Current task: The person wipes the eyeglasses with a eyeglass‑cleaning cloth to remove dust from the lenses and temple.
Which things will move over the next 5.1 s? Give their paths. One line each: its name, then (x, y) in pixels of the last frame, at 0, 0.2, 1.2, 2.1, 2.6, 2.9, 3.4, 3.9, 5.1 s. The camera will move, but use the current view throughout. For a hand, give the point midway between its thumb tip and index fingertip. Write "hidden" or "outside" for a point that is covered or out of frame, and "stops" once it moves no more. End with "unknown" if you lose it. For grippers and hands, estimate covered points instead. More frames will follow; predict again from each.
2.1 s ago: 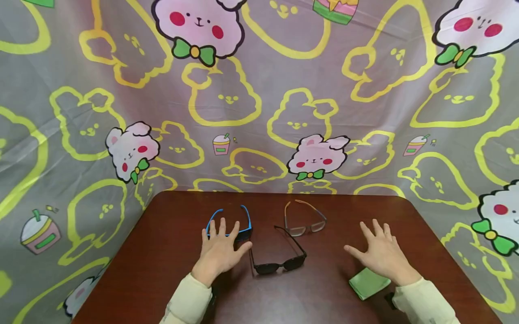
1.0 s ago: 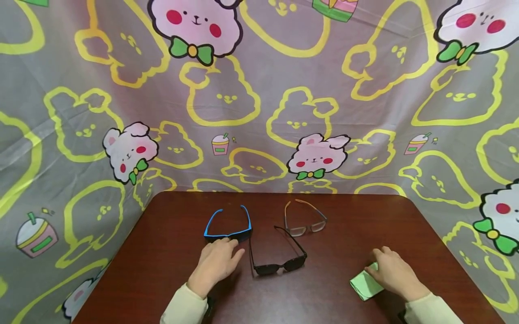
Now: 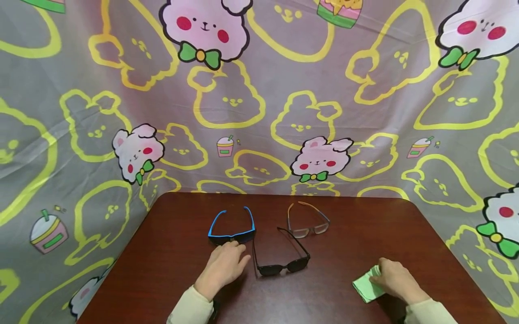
black sunglasses: (284, 265) (284, 265) (285, 266) (289, 271) (295, 265) (294, 252) (290, 241) (293, 240) (296, 241)
green cleaning cloth: (369, 285) (369, 283) (364, 274) (357, 269) (355, 260) (351, 258) (345, 247) (338, 231) (316, 242)
left hand: (246, 256) (249, 258) (260, 273) (265, 271) (273, 268) (271, 259) (264, 247) stops
right hand: (376, 277) (375, 276) (367, 270) (360, 263) (361, 256) (356, 252) (348, 242) (341, 226) (312, 249)

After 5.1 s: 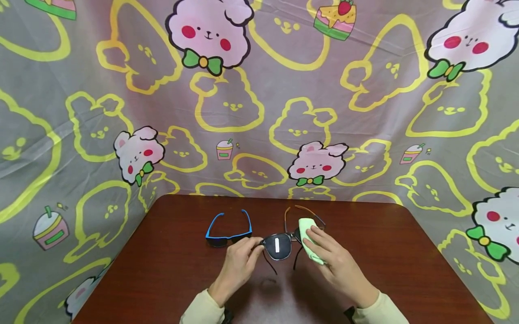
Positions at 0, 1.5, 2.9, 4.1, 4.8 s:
green cleaning cloth: (311, 240) (311, 238) (290, 249) (280, 251) (301, 243)
right hand: (307, 249) (311, 243) (289, 257) (278, 261) (306, 249)

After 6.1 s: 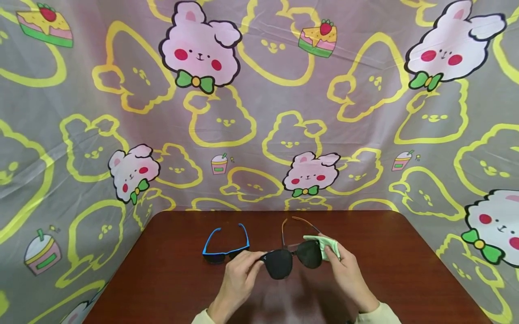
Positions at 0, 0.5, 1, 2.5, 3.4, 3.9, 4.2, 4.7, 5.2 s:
black sunglasses: (294, 256) (292, 258) (291, 261) (283, 257) (283, 254) (281, 252) (281, 249) (285, 249) (287, 251)
green cleaning cloth: (326, 247) (326, 251) (325, 251) (315, 255) (317, 251) (317, 252) (310, 252) (303, 259) (302, 262)
right hand: (322, 241) (321, 245) (323, 251) (316, 259) (319, 252) (319, 252) (312, 257) (303, 266) (304, 268)

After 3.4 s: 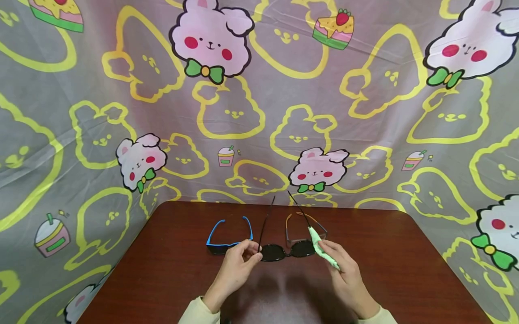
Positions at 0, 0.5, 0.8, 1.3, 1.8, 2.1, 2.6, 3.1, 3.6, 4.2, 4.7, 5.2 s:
green cleaning cloth: (321, 248) (322, 250) (315, 249) (307, 256) (306, 259) (308, 258) (306, 257) (311, 254) (308, 256) (311, 254) (309, 256) (303, 260)
left hand: (261, 253) (260, 251) (261, 251) (265, 251) (268, 255) (268, 255) (270, 256) stops
right hand: (323, 250) (324, 249) (317, 254) (306, 262) (308, 264) (312, 264) (309, 263) (312, 260) (312, 262) (313, 259) (310, 261) (303, 255)

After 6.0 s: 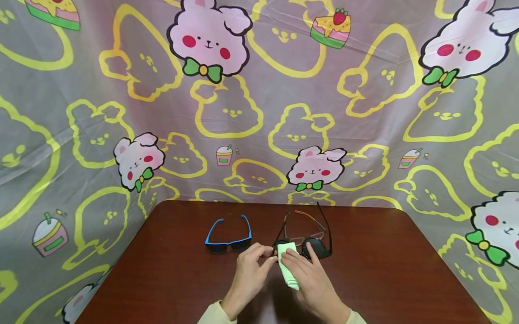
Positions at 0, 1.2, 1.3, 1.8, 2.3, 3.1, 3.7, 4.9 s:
black sunglasses: (300, 249) (304, 255) (305, 256) (306, 257) (305, 257) (304, 258) (291, 255) (289, 252)
green cleaning cloth: (288, 264) (288, 269) (288, 269) (288, 265) (288, 268) (289, 272) (307, 281) (324, 254)
left hand: (277, 257) (277, 260) (277, 260) (278, 261) (278, 260) (275, 258) (268, 254) (266, 253)
right hand: (293, 270) (295, 270) (293, 271) (294, 268) (294, 272) (295, 275) (307, 280) (322, 257)

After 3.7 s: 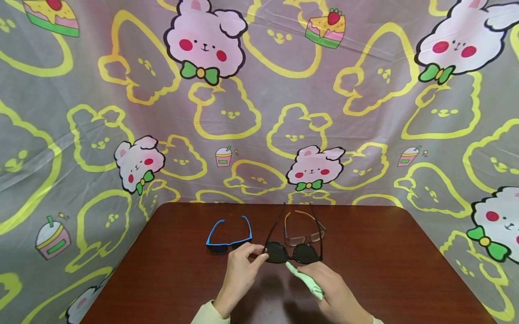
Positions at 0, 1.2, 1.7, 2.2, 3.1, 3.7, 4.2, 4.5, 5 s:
green cleaning cloth: (307, 280) (324, 252) (315, 250) (313, 253) (314, 248) (320, 242) (330, 236) (334, 234) (339, 234)
left hand: (268, 254) (266, 253) (268, 252) (268, 252) (269, 255) (270, 259) (269, 260) (269, 260) (268, 264)
right hand: (307, 279) (321, 256) (314, 257) (320, 252) (321, 249) (327, 243) (336, 237) (341, 236) (346, 236)

